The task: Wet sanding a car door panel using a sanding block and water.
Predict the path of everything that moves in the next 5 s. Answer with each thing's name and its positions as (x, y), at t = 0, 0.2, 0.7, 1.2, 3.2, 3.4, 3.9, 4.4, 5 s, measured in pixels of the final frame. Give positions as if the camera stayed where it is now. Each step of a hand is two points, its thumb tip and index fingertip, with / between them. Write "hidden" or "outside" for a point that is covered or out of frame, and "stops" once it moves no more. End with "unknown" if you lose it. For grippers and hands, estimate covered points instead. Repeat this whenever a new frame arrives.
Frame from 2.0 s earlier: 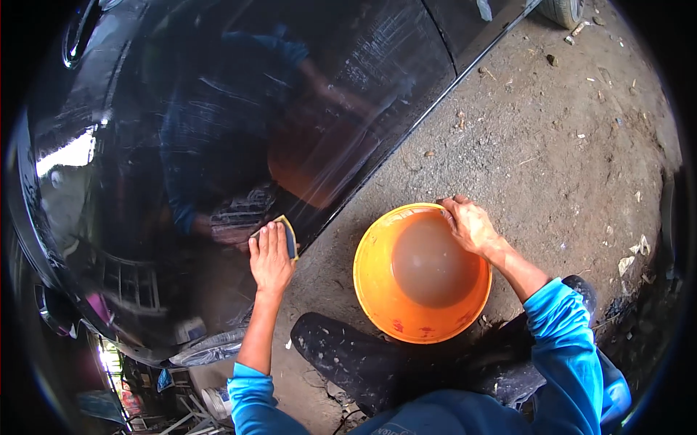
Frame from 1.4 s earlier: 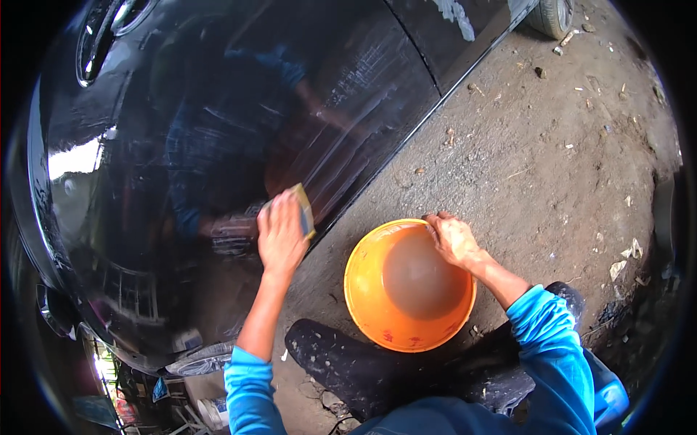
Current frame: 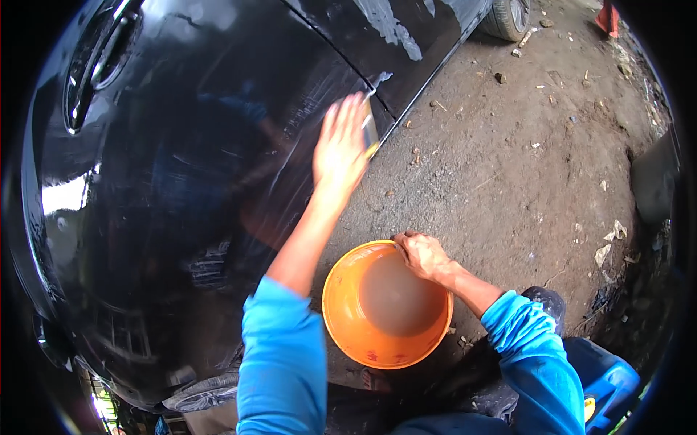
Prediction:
yellow sanding block with dark sandpaper: (362, 125) (312, 216) (297, 250) (306, 260) (276, 320) (267, 306) (246, 334) (241, 349) (228, 357)
left hand: (359, 150)/(356, 110) (323, 223)/(318, 189) (308, 268)/(301, 232) (308, 275)/(300, 247) (277, 294)/(282, 303) (259, 303)/(264, 308) (249, 315)/(249, 332) (238, 344)/(244, 349) (228, 352)/(233, 355)
right hand: (400, 247)/(401, 244) (403, 249)/(404, 245) (404, 250)/(402, 245) (409, 242)/(407, 238) (473, 177)/(470, 158) (471, 171)/(469, 148) (478, 180)/(464, 164) (472, 177)/(469, 153) (481, 165)/(469, 146)

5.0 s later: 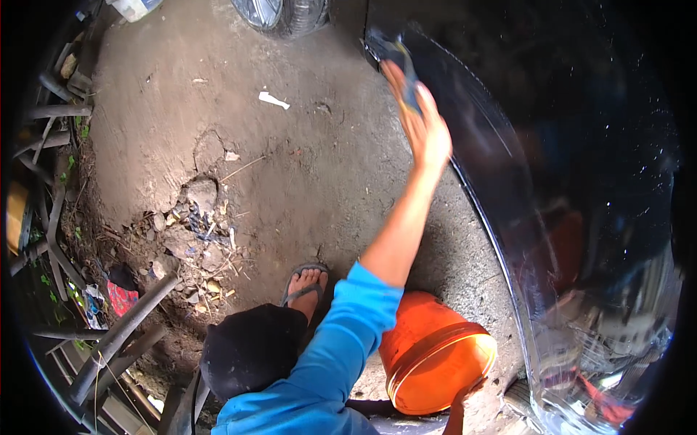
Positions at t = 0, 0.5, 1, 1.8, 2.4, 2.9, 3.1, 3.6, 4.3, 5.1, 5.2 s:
yellow sanding block with dark sandpaper: (403, 73) (379, 57) (412, 98) (395, 70) (383, 50) (482, 170) (512, 304) (493, 369) (399, 320) (516, 298) (516, 292)
left hand: (434, 101)/(396, 77) (407, 69)/(378, 56) (423, 97)/(387, 74) unknown
right hand: (471, 379)/(485, 376) (471, 380)/(485, 376) (470, 381)/(483, 376) (471, 376)/(485, 371) (465, 377)/(479, 374) (469, 377)/(478, 374) (475, 374)/(481, 369) (447, 354)/(438, 344) (407, 322)/(405, 321) (525, 279)/(516, 306) (523, 271)/(515, 301)

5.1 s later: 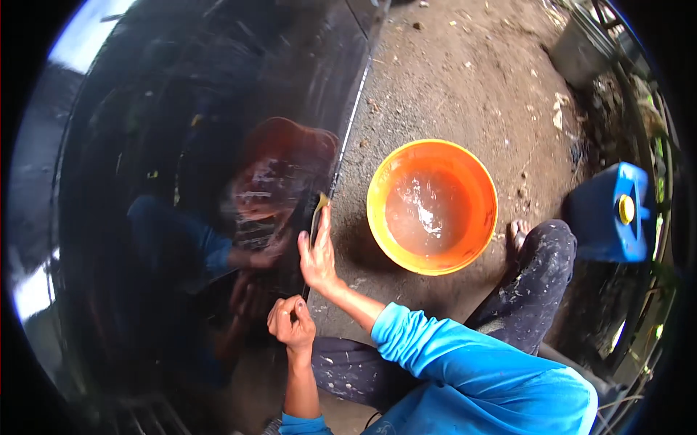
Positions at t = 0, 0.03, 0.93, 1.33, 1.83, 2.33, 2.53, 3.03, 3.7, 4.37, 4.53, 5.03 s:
yellow sanding block with dark sandpaper: (319, 219) (316, 228) (305, 256) (299, 266) (302, 249) (297, 245) (321, 194) (311, 228) (323, 156) (294, 262) (310, 153) (286, 224)
left hand: (298, 295)/(296, 300) (298, 295)/(297, 300) (317, 288)/(314, 289) (324, 285)/(319, 289) (323, 295)/(315, 298) (316, 322)/(304, 326) (317, 332)/(306, 334) (338, 309)/(323, 311) (353, 288)/(340, 289) (355, 290)/(345, 291) (348, 301)/(340, 299) (338, 315)/(331, 314)
right hand: (300, 234)/(326, 205) (297, 246)/(323, 216) (288, 267)/(312, 231) (285, 275)/(308, 243) (289, 263)/(312, 229) (282, 272)/(309, 232) (297, 224)/(326, 189) (293, 239)/(321, 206) (304, 171)/(334, 148) (280, 268)/(303, 229) (288, 189)/(318, 151) (275, 252)/(288, 211)

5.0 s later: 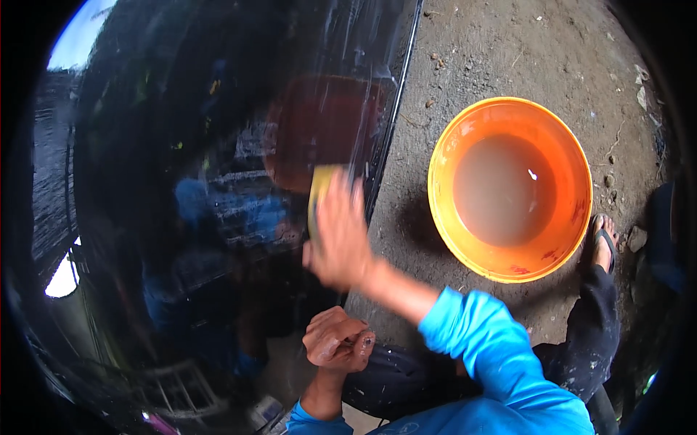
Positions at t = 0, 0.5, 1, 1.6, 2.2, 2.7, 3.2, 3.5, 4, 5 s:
yellow sanding block with dark sandpaper: (325, 200) (331, 267) (290, 233) (322, 85) (312, 240) (340, 25) (340, 62) (317, 180) (340, 187) (383, 350)
left hand: (373, 323)/(363, 320) (381, 319)/(370, 314) (381, 323)/(367, 315) (386, 325)/(377, 320) (432, 290)/(417, 286) (396, 318)/(385, 310) (350, 341)/(345, 333) (337, 340)/(333, 331) (317, 362)/(316, 357) (375, 384)/(359, 381)
right hand: (311, 233)/(326, 184) (310, 288)/(312, 248) (283, 266)/(291, 216) (298, 142)/(329, 85) (295, 265)/(303, 209) (320, 51)/(348, 8) (320, 78)/(351, 32) (304, 201)/(327, 144) (324, 216)/(343, 164) (387, 361)/(377, 347)

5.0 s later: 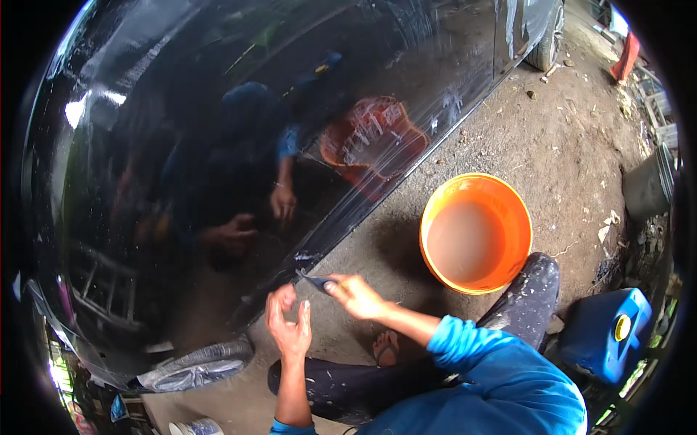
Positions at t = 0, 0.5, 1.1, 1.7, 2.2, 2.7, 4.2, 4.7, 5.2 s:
yellow sanding block with dark sandpaper: (319, 283) (359, 282) (172, 230) (245, 142) (238, 144) (233, 152) (368, 24) (318, 2) outside
left hand: (304, 302)/(290, 294) (324, 283)/(344, 254) (199, 259)/(177, 229) (254, 197)/(259, 148) (256, 188)/(259, 139) (255, 190)/(249, 143) (381, 74)/(383, 25) (350, 53)/outside (368, 24)/outside
right hand: (318, 293)/(313, 279) (449, 218)/(444, 219) (383, 136)/(355, 144) (489, 187)/(494, 177) (493, 192)/(496, 193) stops

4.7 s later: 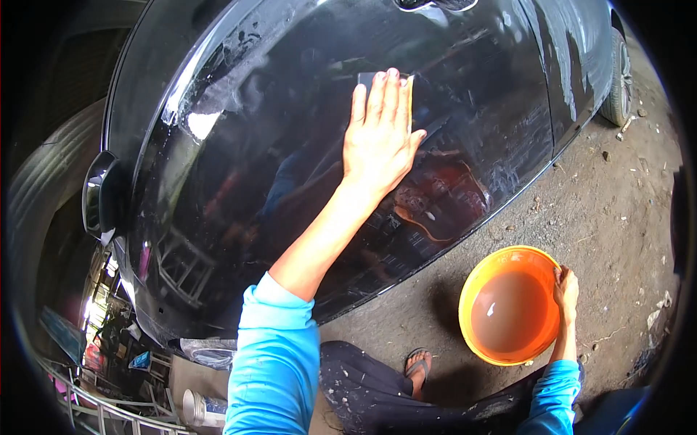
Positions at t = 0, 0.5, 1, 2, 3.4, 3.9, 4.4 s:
yellow sanding block with dark sandpaper: (383, 96) (392, 75) (398, 69) (388, 177) (320, 250) (323, 249) (339, 244)
left hand: (414, 142)/(398, 91) (427, 116)/(408, 70) (428, 109)/(409, 59) (403, 212)/(397, 174) (343, 262)/(340, 232) (348, 262)/(345, 232) (362, 259)/(360, 227)

